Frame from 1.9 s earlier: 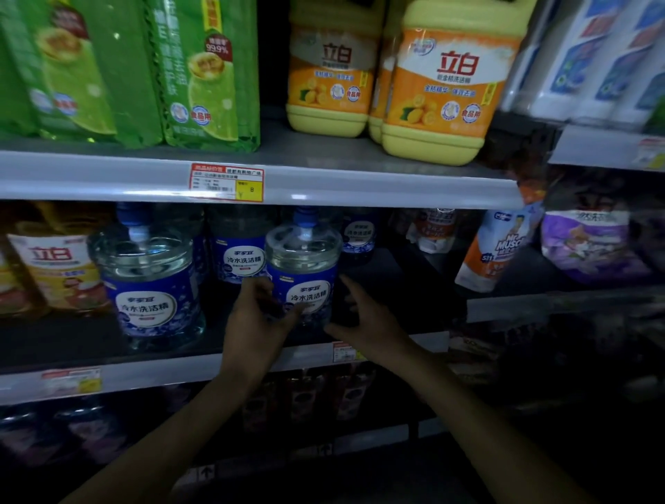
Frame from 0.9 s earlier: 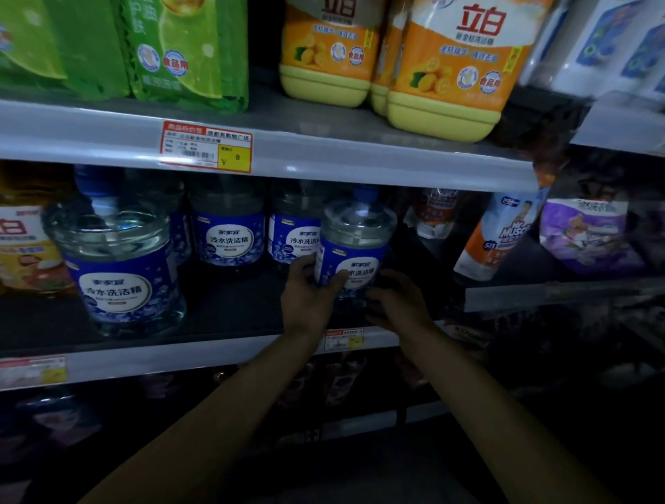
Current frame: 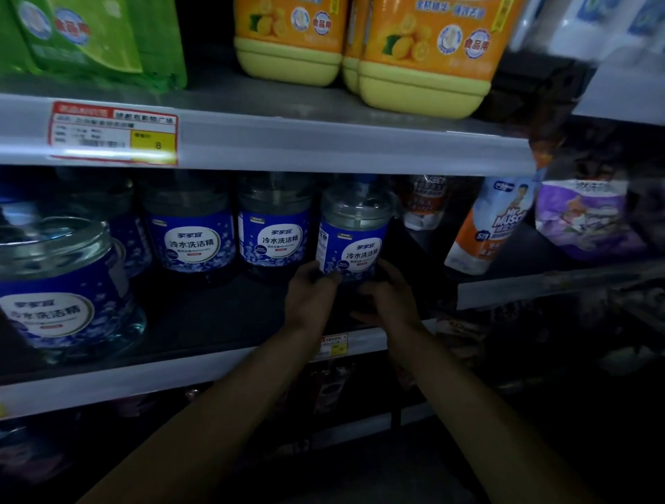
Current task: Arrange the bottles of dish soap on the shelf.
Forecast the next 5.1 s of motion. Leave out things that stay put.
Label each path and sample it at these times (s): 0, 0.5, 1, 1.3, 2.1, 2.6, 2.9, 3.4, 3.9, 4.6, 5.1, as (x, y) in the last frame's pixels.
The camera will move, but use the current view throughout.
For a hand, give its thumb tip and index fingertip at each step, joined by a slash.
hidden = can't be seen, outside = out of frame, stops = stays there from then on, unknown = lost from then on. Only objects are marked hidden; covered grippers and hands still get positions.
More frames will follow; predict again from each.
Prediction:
clear dish soap bottle with blue label: (353, 235) (353, 231) (347, 225) stops
left hand: (341, 273)/(331, 260) (348, 268)/(337, 252) (338, 267)/(329, 241) (337, 259)/(321, 237) (342, 297)/(343, 256) (269, 315)/(263, 267) (246, 307)/(225, 249) (231, 311)/(222, 255) (132, 335)/(130, 281) (40, 325)/(4, 285) (40, 324)/(21, 283)
right hand: (355, 289)/(364, 257) (360, 287)/(370, 243) (358, 282)/(369, 237) (356, 282)/(365, 234) (346, 292)/(354, 251) (304, 292)/(301, 241) (274, 303)/(268, 241) (268, 297)/(262, 238) (173, 315)/(177, 242) (69, 342)/(114, 289) (64, 347)/(115, 293)

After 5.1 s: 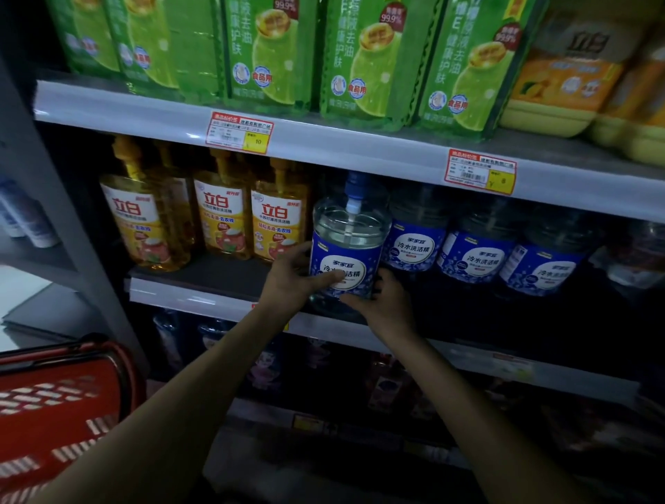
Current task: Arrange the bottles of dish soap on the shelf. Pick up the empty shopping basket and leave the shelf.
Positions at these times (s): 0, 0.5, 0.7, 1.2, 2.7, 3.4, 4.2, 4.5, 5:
red shopping basket: (60, 418) (60, 418) (60, 418) (60, 418) outside outside hidden hidden hidden
left hand: (342, 277)/(328, 249) (342, 278)/(325, 249) (331, 293)/(316, 256) (280, 323)/(263, 251) outside unknown
right hand: (337, 297)/(363, 270) (343, 293)/(366, 267) (353, 295)/(375, 266) (298, 329)/(322, 261) (103, 445)/(147, 360) outside unknown

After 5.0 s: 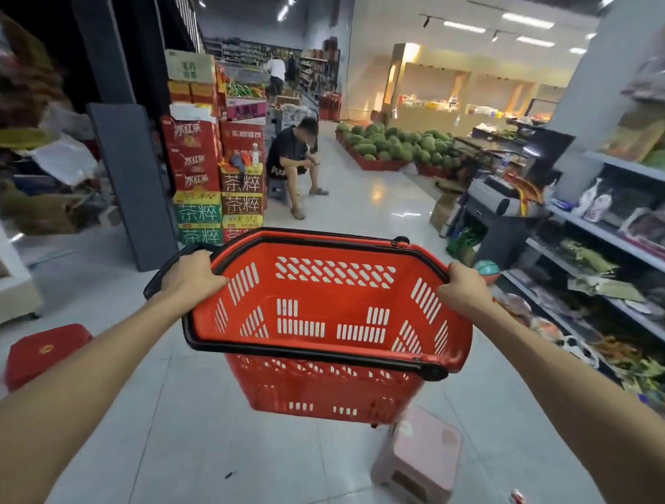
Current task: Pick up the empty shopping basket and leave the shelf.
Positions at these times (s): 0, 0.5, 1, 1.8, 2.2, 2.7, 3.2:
red shopping basket: (327, 322) (361, 199) (387, 176) (408, 155) (421, 146) (417, 143) (411, 150)
left hand: (230, 279)/(222, 273) (308, 183)/(298, 180) (346, 171)/(338, 165) (379, 157)/(375, 155) (396, 149)/(389, 146) (395, 146)/(390, 145) (390, 151)/(387, 151)
right hand: (441, 285)/(446, 279) (439, 200)/(444, 196) (434, 186)/(440, 183) (441, 165)/(445, 163) (449, 155)/(451, 153) (439, 149)/(441, 150) (429, 154)/(431, 154)

